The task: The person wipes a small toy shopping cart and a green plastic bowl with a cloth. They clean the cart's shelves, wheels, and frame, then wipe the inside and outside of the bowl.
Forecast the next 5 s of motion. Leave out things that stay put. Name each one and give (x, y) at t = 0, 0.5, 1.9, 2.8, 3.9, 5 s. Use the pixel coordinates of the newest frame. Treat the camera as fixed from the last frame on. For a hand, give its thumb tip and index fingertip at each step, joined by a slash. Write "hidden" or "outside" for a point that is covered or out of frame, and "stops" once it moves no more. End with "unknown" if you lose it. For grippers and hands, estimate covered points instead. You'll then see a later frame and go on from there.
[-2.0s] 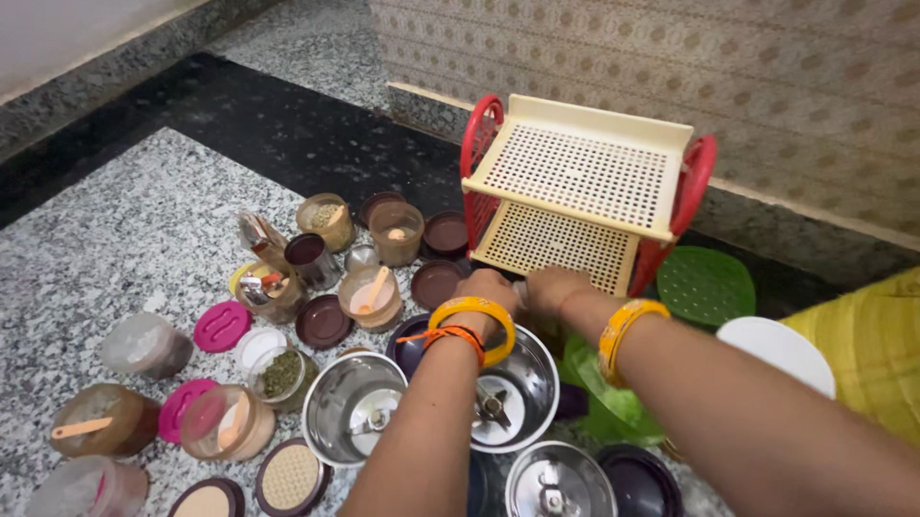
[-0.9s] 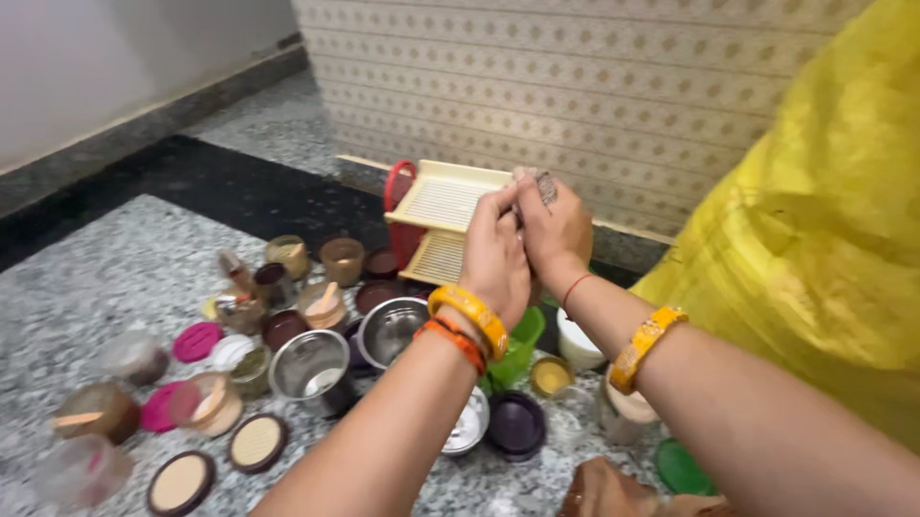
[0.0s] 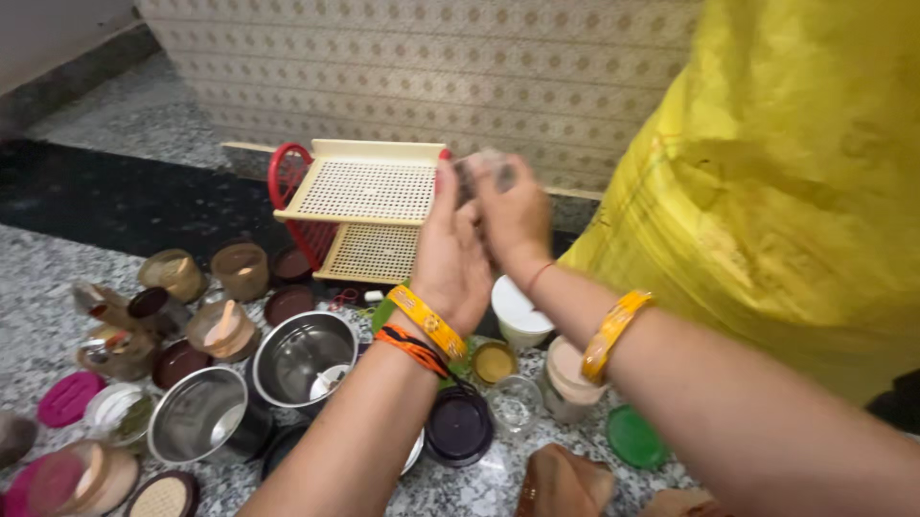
cream and red plastic two-tier rack: (364, 211) (364, 211) (264, 69) hidden hidden hidden
brown-grey cloth rag: (482, 172) (433, 226) (332, 88) (242, 210) (354, 182) (378, 151)
left hand: (437, 179)/(497, 188) (424, 273)/(430, 273) (302, 164)/(329, 146) (87, 155)/(190, 123) (55, 128)/(161, 128) (148, 145)/(207, 116)
right hand: (477, 165)/(494, 164) (438, 190)/(439, 196) (328, 89)/(338, 57) (292, 243)/(245, 205) (354, 221)/(358, 190) (397, 185)/(380, 158)

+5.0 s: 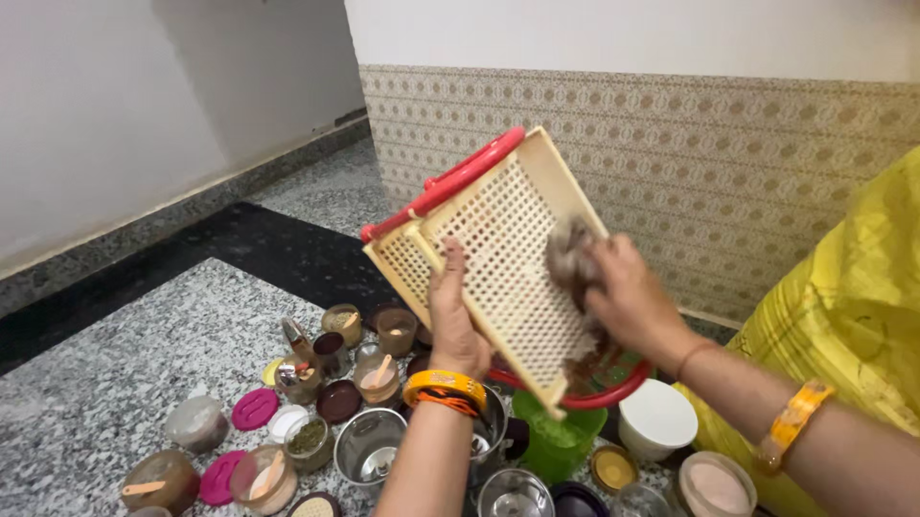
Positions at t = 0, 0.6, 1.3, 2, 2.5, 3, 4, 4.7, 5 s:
cream and red plastic two-tier rack: (503, 266) (526, 310) (573, 329) (545, 292) (573, 319) (600, 329) (594, 296) (588, 299) (598, 299)
brown-grey cloth rag: (575, 266) (517, 232) (511, 253) (512, 303) (489, 293) (494, 293) (503, 286) (489, 286) (520, 290)
left hand: (448, 252)/(472, 231) (460, 250)/(488, 229) (452, 264)/(483, 242) (432, 256)/(479, 231) (425, 259)/(470, 247) (433, 263)/(479, 251) (419, 272)/(456, 251) (429, 284)/(455, 271) (429, 283)/(456, 275)
right hand: (587, 294)/(575, 271) (529, 247)/(512, 215) (520, 267)/(508, 242) (531, 323)/(511, 305) (492, 349)/(481, 330) (477, 325)/(467, 304) (463, 312)/(458, 286) (480, 324)/(483, 295) (465, 320)/(456, 309)

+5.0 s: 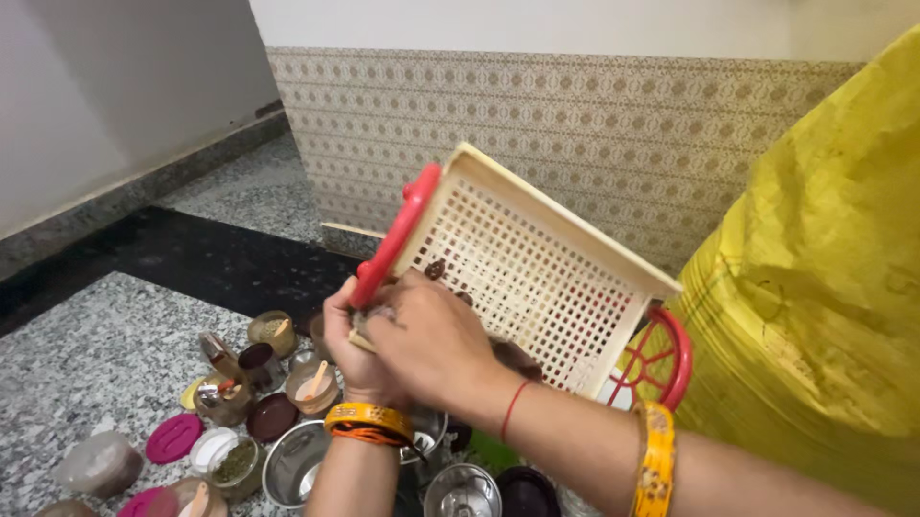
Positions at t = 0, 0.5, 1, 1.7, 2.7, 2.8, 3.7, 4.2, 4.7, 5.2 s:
cream and red plastic two-tier rack: (517, 284) (518, 282) (493, 297) (459, 277) (444, 275) (427, 267) (413, 249) (397, 234) (406, 238) (439, 242)
brown-grey cloth rag: (434, 284) (405, 279) (399, 342) (431, 303) (487, 325) (479, 304) (472, 313) (526, 283) (467, 381) (490, 319)
left hand: (345, 286)/(373, 275) (342, 278)/(373, 257) (335, 282)/(366, 265) (313, 285)/(326, 269) (296, 280)/(336, 240) (295, 277)/(343, 232) (360, 258)/(392, 241) (372, 243)/(401, 252) (354, 254)/(382, 253) (336, 266)/(375, 239)
right hand: (378, 322)/(371, 311) (387, 326)/(386, 285) (384, 367)/(387, 374) (436, 357)/(415, 342) (493, 374)/(477, 338) (488, 358)/(472, 326) (493, 371)/(476, 340) (506, 320)/(508, 310) (457, 367)/(455, 376) (462, 392)/(443, 359)

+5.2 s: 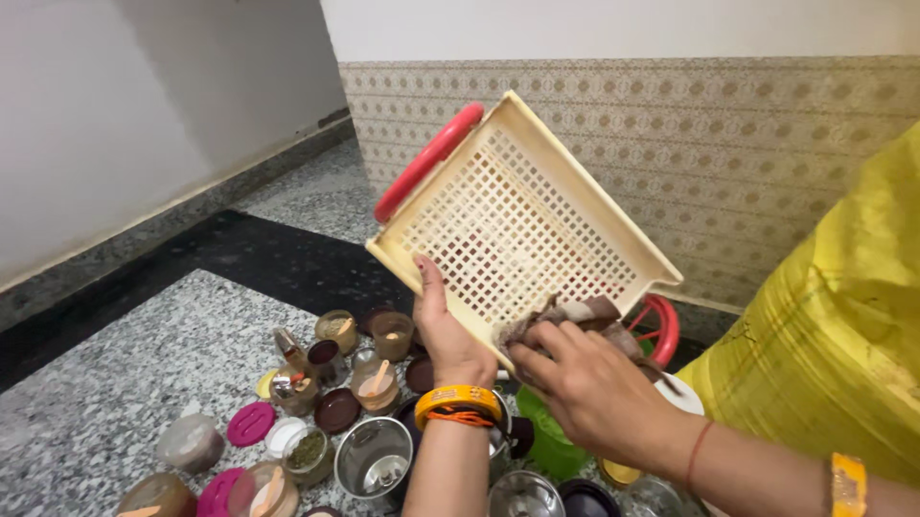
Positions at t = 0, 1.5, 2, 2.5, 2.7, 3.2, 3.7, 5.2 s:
cream and red plastic two-tier rack: (517, 241) (494, 242) (521, 268) (563, 268) (568, 297) (578, 316) (586, 317) (497, 254)
brown-grey cloth rag: (568, 323) (582, 344) (590, 307) (540, 296) (572, 245) (569, 204) (588, 225) (594, 178)
left hand: (416, 261)/(452, 235) (419, 257)/(436, 232) (454, 263)/(472, 249) (458, 278)/(506, 258) (493, 275)/(530, 255) (531, 288)/(536, 264) (626, 293)/(595, 265) (603, 282)/(558, 240)
right hand: (537, 396)/(517, 361) (536, 395)/(532, 386) (600, 252)/(581, 245) (545, 318)/(508, 281) (583, 244)/(571, 201) (579, 211)/(579, 163) (601, 188)/(604, 180) (596, 171)/(567, 190)

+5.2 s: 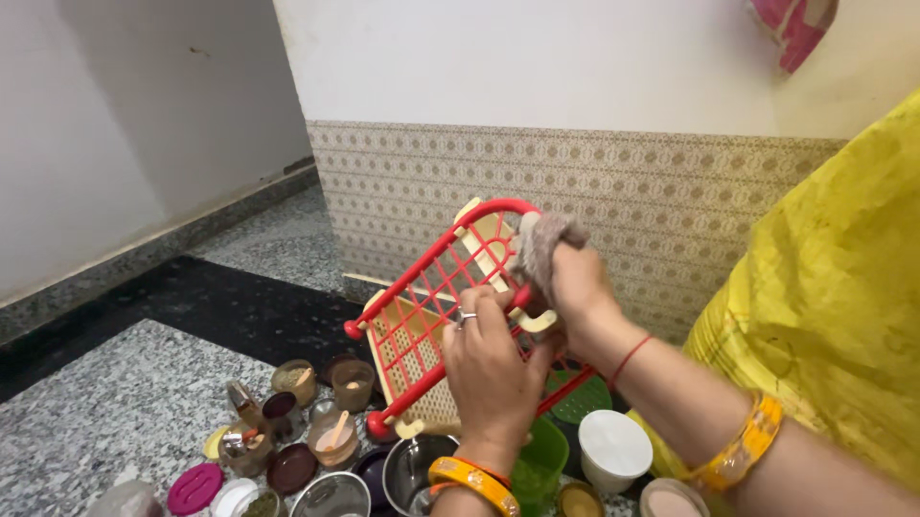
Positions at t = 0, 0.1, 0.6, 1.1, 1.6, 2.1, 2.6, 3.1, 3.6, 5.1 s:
cream and red plastic two-tier rack: (457, 319) (466, 330) (487, 341) (525, 393) (504, 360) (444, 294) (454, 288) (425, 301) (435, 273) (513, 340)
brown-grey cloth rag: (543, 247) (539, 259) (565, 251) (551, 271) (580, 253) (489, 378) (504, 332) (566, 369) (527, 405) (545, 305)
left hand: (554, 344)/(511, 306) (554, 351)/(513, 307) (479, 320)/(447, 282) (528, 339)/(526, 333) (520, 320)/(522, 326) (398, 287)/(422, 280) (415, 291)/(453, 268) (356, 285)/(379, 266) (370, 284)/(398, 255) (454, 311)/(485, 296)
right hand: (544, 241)/(520, 258) (540, 243)/(523, 252) (562, 238)/(545, 250) (484, 314)/(484, 280) (575, 232)/(571, 227) (514, 438)/(483, 394) (487, 406)/(472, 336) (577, 399)/(557, 353) (545, 371)/(533, 362) (559, 310)/(574, 266)

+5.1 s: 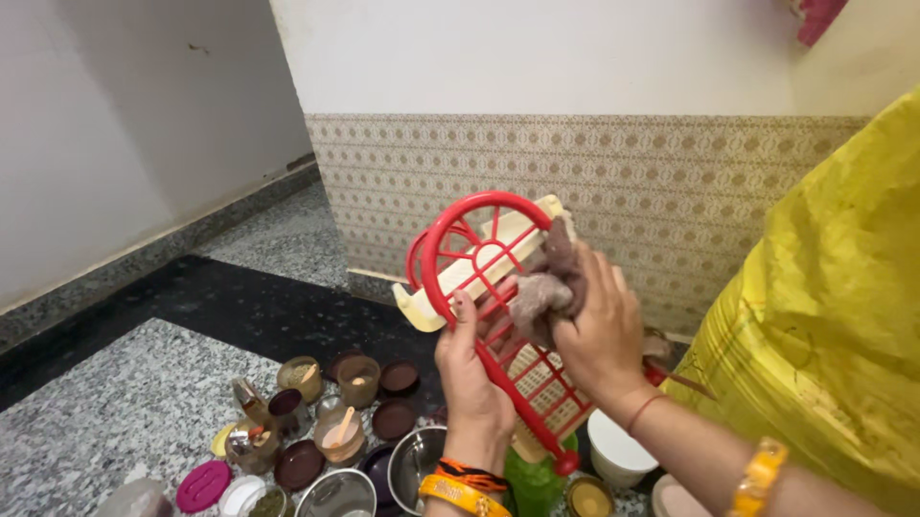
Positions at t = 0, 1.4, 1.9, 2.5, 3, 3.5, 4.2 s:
cream and red plastic two-tier rack: (515, 323) (489, 322) (540, 320) (530, 312) (508, 271) (511, 287) (572, 307)
brown-grey cloth rag: (546, 287) (595, 309) (647, 301) (630, 314) (672, 331) (517, 373) (524, 361)
left hand: (453, 295)/(485, 279) (466, 283)/(479, 286) (525, 315)/(574, 325) (468, 286)/(493, 286) (479, 308)/(478, 291) (484, 302)/(488, 292) (468, 304)/(500, 278)
right hand: (561, 291)/(575, 246) (625, 324)/(607, 295) (640, 243)/(619, 265) (610, 273)/(611, 280) (642, 300)/(649, 279) (540, 419)/(506, 370) (529, 359)/(523, 333)

